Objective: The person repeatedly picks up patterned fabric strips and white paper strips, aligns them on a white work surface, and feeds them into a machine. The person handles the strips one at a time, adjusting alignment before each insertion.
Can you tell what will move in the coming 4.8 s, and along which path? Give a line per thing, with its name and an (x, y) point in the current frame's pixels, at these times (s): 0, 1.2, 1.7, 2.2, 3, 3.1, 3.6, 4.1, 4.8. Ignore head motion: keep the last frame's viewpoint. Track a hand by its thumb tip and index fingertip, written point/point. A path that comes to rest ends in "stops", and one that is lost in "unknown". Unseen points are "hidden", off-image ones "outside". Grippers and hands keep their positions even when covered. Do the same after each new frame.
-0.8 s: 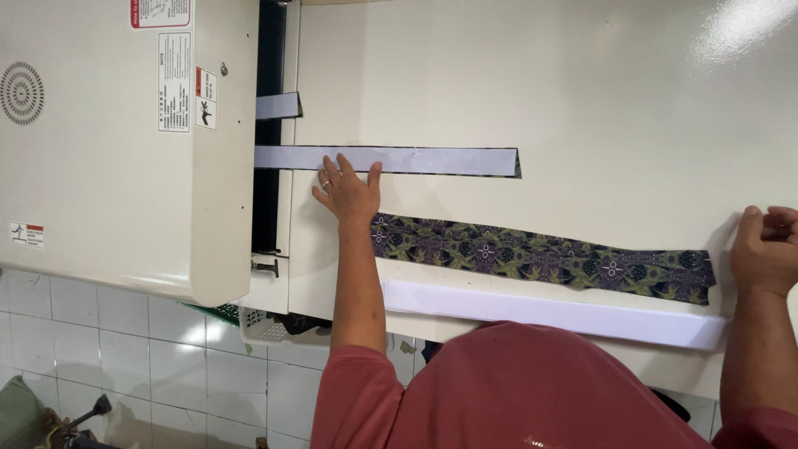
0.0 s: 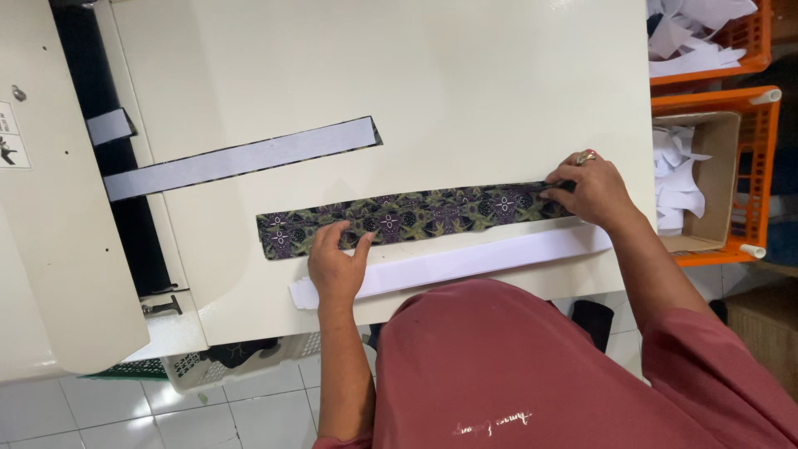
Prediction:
patterned fabric strip: (421, 213) (415, 218) (442, 203) (439, 160) stops
white paper strip: (451, 264) (451, 264) (451, 264) (451, 264) (451, 264) (452, 263) (453, 252) (446, 222) (445, 150)
left hand: (370, 236)/(347, 226) (480, 243)/(465, 188) (303, 238)/(297, 230) (286, 190)/(281, 187) (373, 226)/(357, 211) (409, 238)/(396, 223) (407, 272)/(394, 265) (290, 249)/(279, 256) (281, 191)/(279, 196)
right hand: (544, 192)/(550, 179) (539, 233)/(537, 225) (577, 166)/(584, 162) (576, 126)/(596, 107) (497, 236)/(498, 222) (484, 264)/(480, 240) (509, 238)/(511, 231) (584, 202)/(597, 200) (589, 119)/(596, 123)

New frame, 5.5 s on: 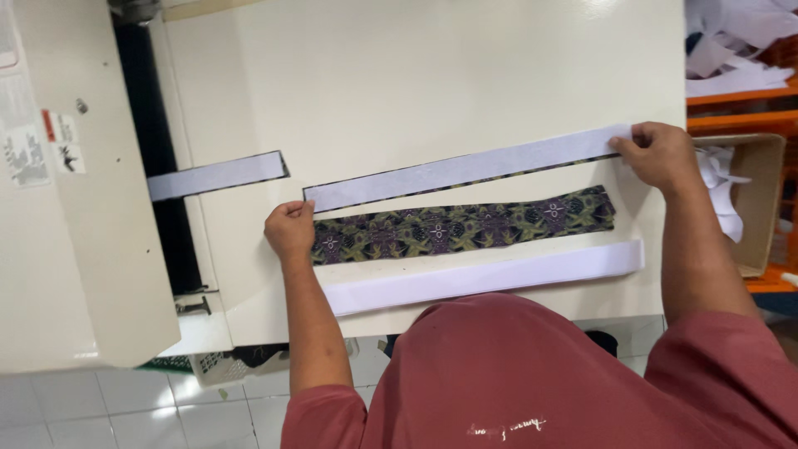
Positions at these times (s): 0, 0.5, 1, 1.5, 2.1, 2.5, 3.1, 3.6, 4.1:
patterned fabric strip: (471, 182) (470, 179) (466, 179) (465, 177) (371, 185) (320, 187) (313, 185) (329, 194) (329, 194)
white paper strip: (471, 168) (465, 168) (464, 168) (462, 167) (366, 175) (314, 178) (306, 176) (322, 192) (322, 192)
left hand: (311, 202)/(302, 207) (315, 204)/(307, 210) (315, 203)/(306, 208) (363, 200)/(347, 186) (344, 210)/(302, 198) (291, 210)/(252, 203) (274, 209)/(242, 204) (288, 262)/(266, 254) (311, 428)/(302, 425)
right hand: (614, 143)/(627, 143) (617, 138)/(629, 131) (616, 141)/(635, 134) (654, 135)/(663, 136) (664, 134)/(669, 127) (667, 122)/(655, 136) (669, 111)/(677, 107) (604, 93)/(622, 76) (399, 271)/(401, 258)

